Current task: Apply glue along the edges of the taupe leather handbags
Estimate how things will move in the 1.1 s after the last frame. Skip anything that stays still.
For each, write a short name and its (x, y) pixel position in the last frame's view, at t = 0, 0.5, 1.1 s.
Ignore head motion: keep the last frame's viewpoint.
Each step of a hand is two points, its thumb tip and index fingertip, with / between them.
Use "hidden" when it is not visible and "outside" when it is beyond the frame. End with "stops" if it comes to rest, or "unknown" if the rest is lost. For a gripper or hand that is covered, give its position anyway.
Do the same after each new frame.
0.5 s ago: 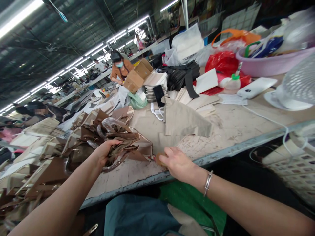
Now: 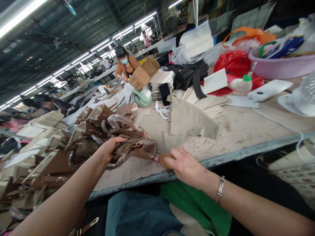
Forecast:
right hand: (176, 162)/(168, 163) (174, 163)/(168, 163) (177, 157)/(169, 157)

